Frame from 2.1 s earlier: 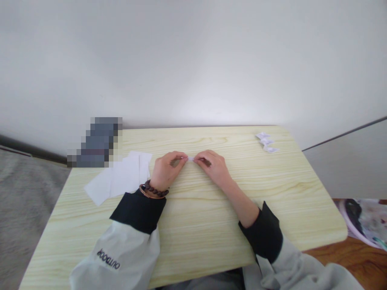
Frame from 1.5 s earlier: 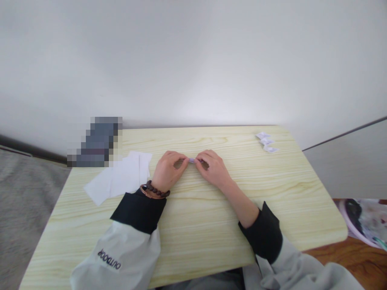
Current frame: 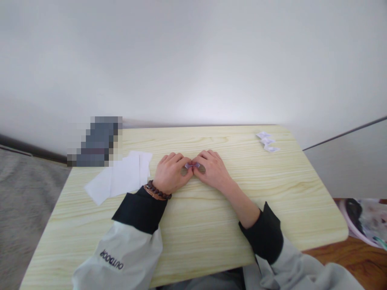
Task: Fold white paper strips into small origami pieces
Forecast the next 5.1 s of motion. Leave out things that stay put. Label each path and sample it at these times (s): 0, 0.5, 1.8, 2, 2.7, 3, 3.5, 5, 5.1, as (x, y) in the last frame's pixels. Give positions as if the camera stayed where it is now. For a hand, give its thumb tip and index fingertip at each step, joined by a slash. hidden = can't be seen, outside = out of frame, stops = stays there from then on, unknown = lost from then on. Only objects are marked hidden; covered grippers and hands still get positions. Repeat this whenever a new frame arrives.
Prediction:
small white origami boat: (192, 165) (192, 164) (191, 163) (191, 164) (192, 159) (191, 156) (192, 156) (192, 159) (192, 159)
left hand: (191, 167)/(190, 166) (190, 166)/(190, 165) (190, 165)/(190, 162) (190, 165)/(190, 163) (190, 162)/(191, 156) (189, 159)/(187, 153) (185, 157)/(185, 156) (187, 162)/(189, 156) (189, 163)/(190, 157)
right hand: (194, 167)/(193, 165) (194, 166)/(192, 165) (194, 165)/(192, 163) (194, 165)/(192, 163) (195, 161)/(193, 159) (196, 158)/(196, 155) stops

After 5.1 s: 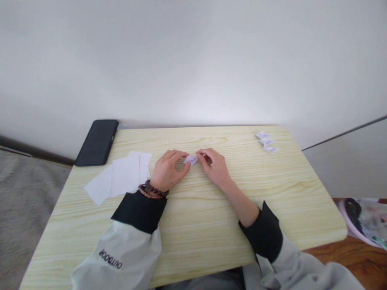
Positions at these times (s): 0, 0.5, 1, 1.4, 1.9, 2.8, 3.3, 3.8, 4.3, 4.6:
small white origami boat: (191, 160) (190, 162) (190, 164) (191, 164) (191, 162) (190, 164) (189, 158) (193, 157) (259, 155) (274, 159)
left hand: (188, 163)/(189, 157) (191, 164)/(191, 159) (190, 166)/(190, 161) (190, 167)/(191, 162) (189, 165)/(190, 160) (189, 165)/(189, 164) (187, 159)/(186, 155) (187, 158)/(186, 155) (200, 170)/(202, 162) (202, 172)/(202, 162)
right hand: (198, 156)/(196, 156) (194, 163)/(191, 160) (194, 166)/(190, 162) (194, 166)/(191, 163) (194, 163)/(191, 160) (193, 166)/(191, 163) (195, 160)/(193, 158) (202, 153)/(198, 155) (263, 152)/(258, 151) (278, 155)/(274, 154)

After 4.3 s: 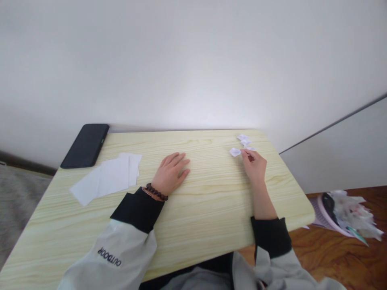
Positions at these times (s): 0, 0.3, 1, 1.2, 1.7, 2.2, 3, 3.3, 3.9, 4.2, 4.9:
small white origami boat: (236, 152) (249, 156) (252, 158) stops
white paper sheet: (114, 176) (114, 176) (114, 176) (114, 176) (114, 176) (112, 176) (110, 172) (120, 177) (109, 170) (122, 168) (119, 164)
left hand: (188, 170)/(190, 163) (190, 172)/(190, 163) (190, 171)/(190, 163) (189, 172)/(190, 163) (161, 168)/(161, 159) (130, 177)/(125, 161) (129, 174)/(125, 165) (136, 171)/(133, 165) (124, 165)/(124, 154) (135, 162)/(125, 145) (128, 162)/(115, 146)
right hand: (243, 152)/(240, 151) (256, 154)/(254, 154) (259, 155)/(261, 151) (244, 155)/(243, 151) (187, 159)/(183, 157) (182, 162)/(177, 160) (183, 162)/(178, 160) (182, 163)/(178, 160) stops

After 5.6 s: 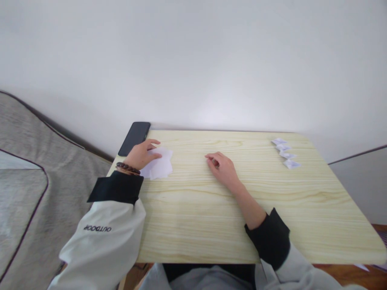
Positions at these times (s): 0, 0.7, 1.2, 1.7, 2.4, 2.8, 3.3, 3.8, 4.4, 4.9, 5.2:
white paper sheet: (158, 161) (158, 159) (191, 163) (205, 160) stops
left hand: (161, 155)/(160, 144) (158, 145)/(159, 145) (193, 150)/(195, 149) (202, 157)/(190, 142) (203, 156)/(201, 154) stops
right hand: (209, 160)/(205, 158) (210, 160)/(205, 158) (204, 164)/(202, 160) (212, 158)/(212, 157) (218, 156)/(210, 152) (214, 156)/(211, 157) stops

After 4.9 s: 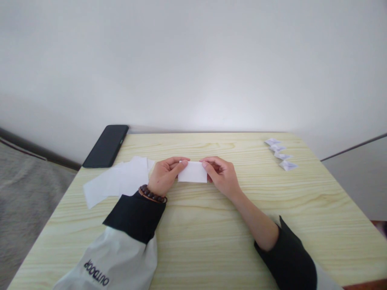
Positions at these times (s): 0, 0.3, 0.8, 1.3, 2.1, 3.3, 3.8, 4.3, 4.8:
white paper sheet: (193, 172) (193, 172) (193, 172) (196, 174) (193, 175) (199, 178) (195, 174) (196, 169) (194, 165)
left hand: (190, 161)/(189, 162) (189, 162)/(189, 162) (190, 162)/(190, 162) (193, 165)/(193, 163) (191, 165)/(190, 167) (198, 170)/(197, 171) (193, 165)/(191, 168) (200, 173)/(197, 176) (198, 168)/(196, 173)
right hand: (204, 164)/(200, 165) (204, 163)/(200, 164) (204, 164)/(200, 165) (201, 166)/(199, 167) (205, 167)/(204, 170) (200, 169)/(200, 172) (205, 166)/(202, 169) (206, 162)/(204, 167) (203, 165)/(206, 170)

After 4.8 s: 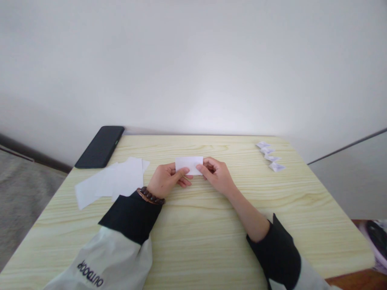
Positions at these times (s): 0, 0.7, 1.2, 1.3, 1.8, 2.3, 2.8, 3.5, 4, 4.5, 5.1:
white paper sheet: (189, 166) (192, 177) (192, 178) (191, 174) (193, 175) stops
left hand: (193, 169)/(190, 174) (189, 169)/(191, 173) (187, 167)/(188, 173) (187, 166)/(187, 171) (190, 168)/(189, 169) (190, 174)/(191, 168) (191, 176)/(195, 168) (191, 176)/(197, 169) (191, 177)/(197, 169) (191, 176)/(197, 169) (193, 174)/(193, 167)
right hand: (197, 166)/(200, 171) (197, 172)/(196, 178) (202, 169)/(200, 178) (204, 169)/(201, 178) (198, 166)/(197, 168) (198, 169)/(198, 168) (207, 172)/(197, 171) (209, 174)/(197, 172) (209, 174)/(197, 173) (209, 173)/(198, 172) (207, 175)/(201, 174)

